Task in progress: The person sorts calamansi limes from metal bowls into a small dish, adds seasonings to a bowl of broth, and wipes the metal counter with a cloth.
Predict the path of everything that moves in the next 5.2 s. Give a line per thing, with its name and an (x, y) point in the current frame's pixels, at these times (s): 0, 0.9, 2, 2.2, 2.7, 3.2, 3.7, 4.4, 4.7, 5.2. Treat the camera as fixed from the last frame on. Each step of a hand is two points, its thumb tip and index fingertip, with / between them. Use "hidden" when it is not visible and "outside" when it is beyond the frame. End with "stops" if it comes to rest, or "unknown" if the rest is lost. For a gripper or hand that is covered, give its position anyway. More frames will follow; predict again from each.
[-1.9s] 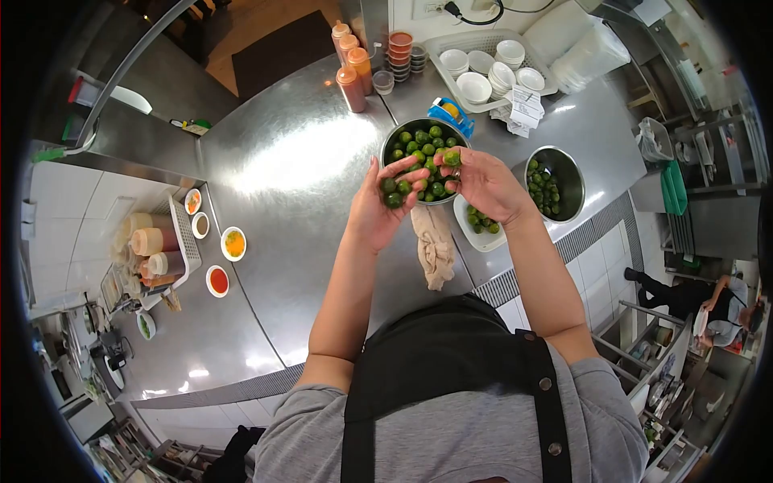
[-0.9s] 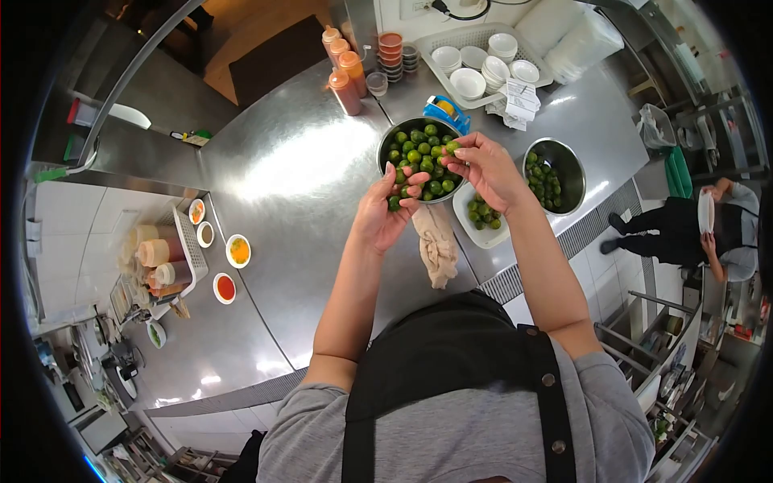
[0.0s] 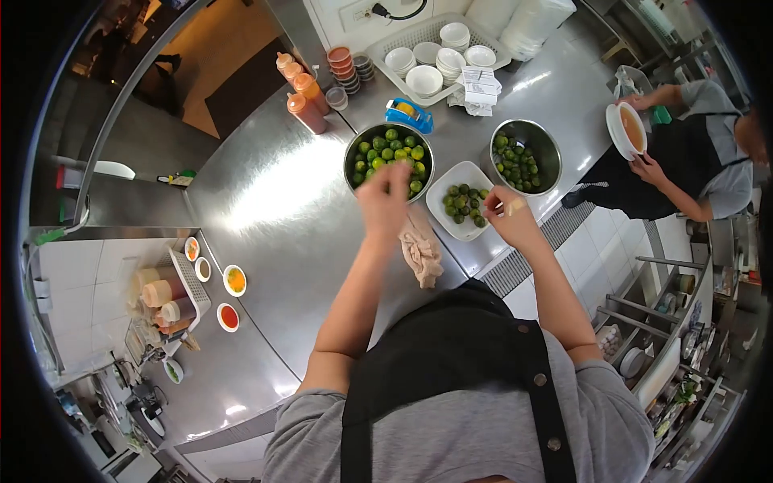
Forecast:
white bowl of broth on a plate: (629, 129) (629, 129) (629, 129) (629, 129) (629, 129) (629, 129) (639, 105) (661, 94) (521, 290) (271, 440)
left hand: (399, 167)/(404, 167) (381, 167)/(374, 156) (382, 155)/(390, 141) (409, 163)/(409, 143) (466, 216)/(472, 191) (580, 104)/(571, 115) (565, 107)/(565, 116) (548, 92)/(552, 105) (423, 228)/(437, 228) (267, 420)/(285, 408)
right hand: (487, 213)/(490, 205) (491, 232)/(497, 228) (490, 240)/(496, 236) (495, 241)/(500, 236) (535, 249)/(539, 245) (618, 136)/(614, 138) (609, 118)/(598, 123) (607, 70)/(590, 71) (519, 122)/(495, 121) (259, 355)/(259, 348)

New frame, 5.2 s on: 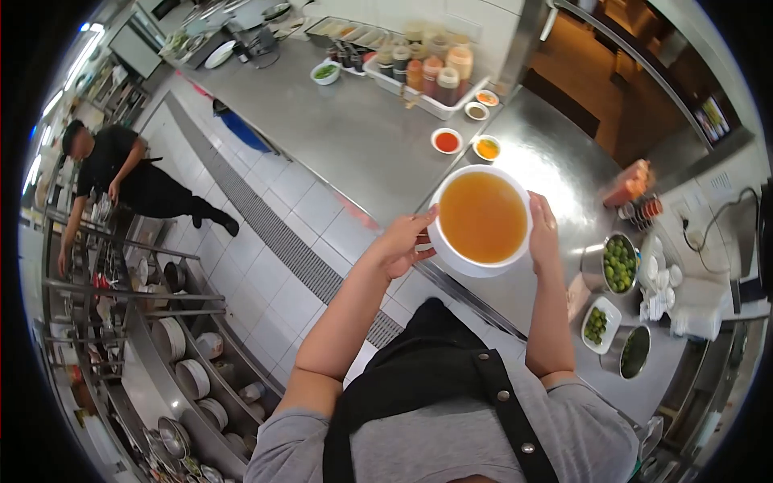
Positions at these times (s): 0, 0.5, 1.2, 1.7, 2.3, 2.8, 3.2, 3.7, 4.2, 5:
white bowl of broth on a plate: (482, 217) (358, 144) (351, 116) stops
left hand: (436, 203)/(443, 223) (324, 143)/(333, 155) (323, 113)/(329, 123) (334, 93)/(332, 96) (268, 76)/(270, 87) (273, 68)/(275, 78) (272, 70)/(275, 80) (277, 73)/(278, 83) (278, 73)/(279, 83) (282, 78)/(281, 87)
right hand: (535, 198)/(521, 194) (393, 123)/(393, 126) (376, 97)/(383, 98) (329, 36)/(340, 32) (380, 32)/(381, 30) (377, 42)/(382, 42) (377, 39)/(373, 43) (369, 47)/(368, 51) (358, 63)/(359, 58) (359, 35)/(364, 36)

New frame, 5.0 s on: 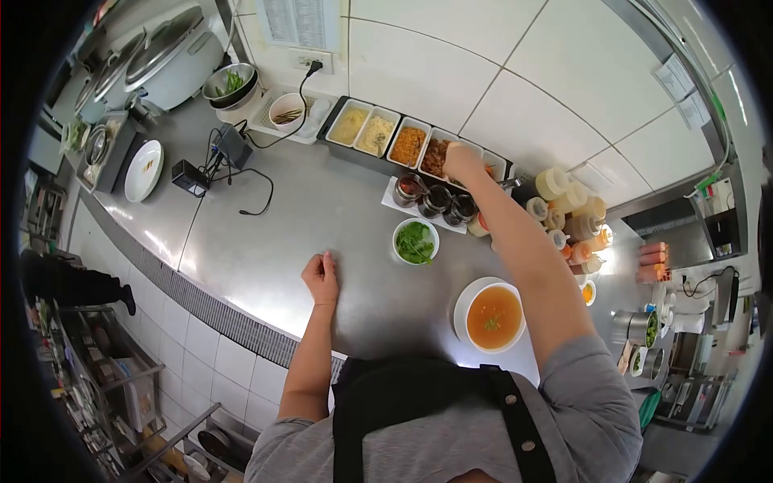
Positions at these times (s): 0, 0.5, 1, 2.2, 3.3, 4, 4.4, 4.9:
white bowl of broth on a plate: (493, 316) (493, 316) (493, 316) (493, 316) (493, 316) (488, 314) (489, 316) (529, 338)
metal spoon: hidden (452, 159) (443, 167) (526, 304) hidden hidden hidden hidden
left hand: (326, 251)/(330, 268) (329, 251)/(332, 267) (328, 251)/(332, 266) (328, 250)/(334, 266) (469, 301)/(468, 303) (449, 285)/(445, 277) (471, 291)/(469, 293) (515, 321)/(509, 321)
right hand: (451, 166)/(451, 161) (463, 157)/(461, 157) (456, 167)/(450, 165) (543, 313)/(538, 309) (454, 175)/(457, 159) (522, 327)/(519, 321) (524, 328)/(513, 325) (558, 343)/(559, 332)

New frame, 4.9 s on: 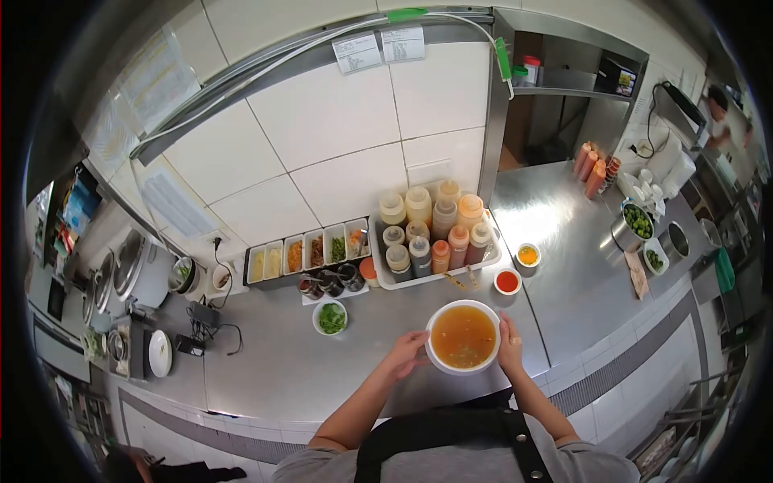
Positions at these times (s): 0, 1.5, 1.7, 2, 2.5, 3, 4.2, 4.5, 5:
white bowl of broth on a plate: (463, 337) (559, 203) stops
beige cloth: (636, 274) (636, 274) (636, 274) (636, 274) (605, 281) (521, 350) (431, 343) (380, 332) (527, 319)
left hand: (428, 331)/(434, 334) (540, 198)/(542, 204) (536, 200)/(537, 206) (561, 243)/(558, 247) (568, 302)/(571, 307) (496, 313)/(498, 312) (431, 345)/(433, 339) (374, 323)/(357, 315) (534, 332)/(534, 311)
right hand: (502, 322)/(501, 312) (575, 191)/(574, 188) (575, 195)/(574, 193) (614, 250)/(619, 237) (593, 281)/(598, 267) (520, 361)/(508, 362) (497, 362)/(484, 356) (535, 347)/(526, 343) (551, 348)/(544, 342)

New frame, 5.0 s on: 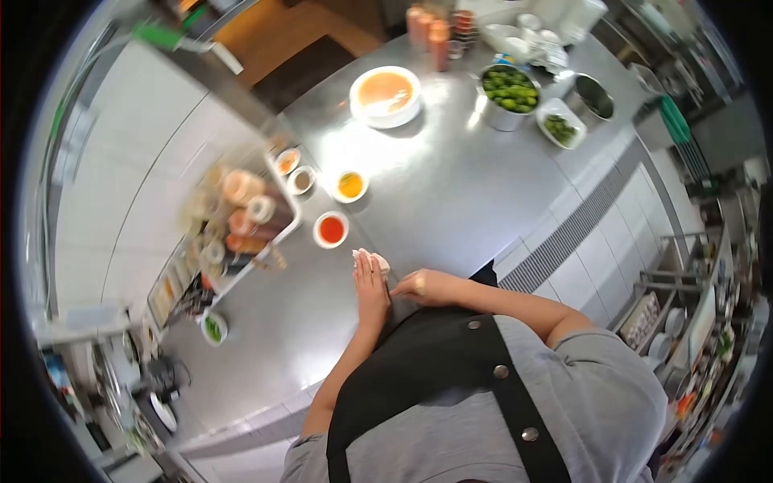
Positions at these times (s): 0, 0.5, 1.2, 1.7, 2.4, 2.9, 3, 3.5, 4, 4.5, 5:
beige cloth: (373, 263) (474, 170) (489, 169) stops
large handful of green calamansi limes: hidden hidden hidden hidden hidden hidden hidden hidden (586, 96) (598, 89) (536, 67)
left hand: (384, 279)/(373, 256) (495, 187)/(484, 159) (475, 163)/(447, 144) (474, 164)/(447, 146) (582, 115)/(581, 108) (582, 97)/(581, 94) (586, 110)/(584, 109) (576, 121)/(568, 112) (589, 99)/(580, 96) (593, 75)/(597, 83) (523, 67)/(511, 63)
right hand: (405, 299)/(394, 293) (534, 170)/(527, 165) (530, 197)/(513, 159) (529, 201)/(516, 161) (590, 93)/(588, 90) (586, 101)/(582, 97) (595, 102)/(590, 99) (588, 109)/(576, 99) (592, 100)/(582, 96) (599, 77)/(596, 80) (543, 58)/(537, 55)

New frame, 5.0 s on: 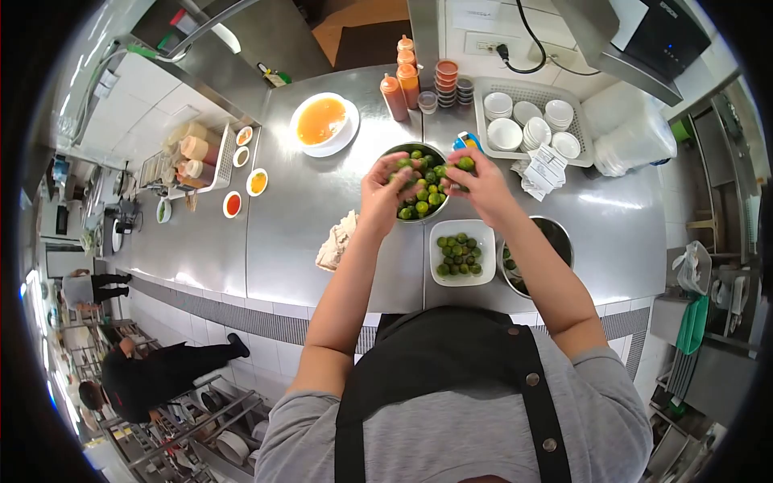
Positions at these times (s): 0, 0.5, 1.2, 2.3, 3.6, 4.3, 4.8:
large handful of green calamansi limes: (432, 176) (410, 168) hidden hidden hidden hidden hidden
small handful of green calamansi limes: hidden hidden hidden hidden hidden (581, 243) (511, 205)
left hand: (409, 169)/(406, 155) (408, 173)/(396, 159) (433, 192)/(427, 178) (401, 195)/(403, 188) (522, 270)/(524, 265) (541, 265)/(546, 255) (460, 196)/(468, 184)
right hand: (447, 171)/(450, 161) (429, 159)/(431, 150) (484, 243)/(480, 226) (535, 256)/(529, 237) (534, 256)/(533, 251) (579, 251)/(573, 243) (523, 188)/(504, 194)

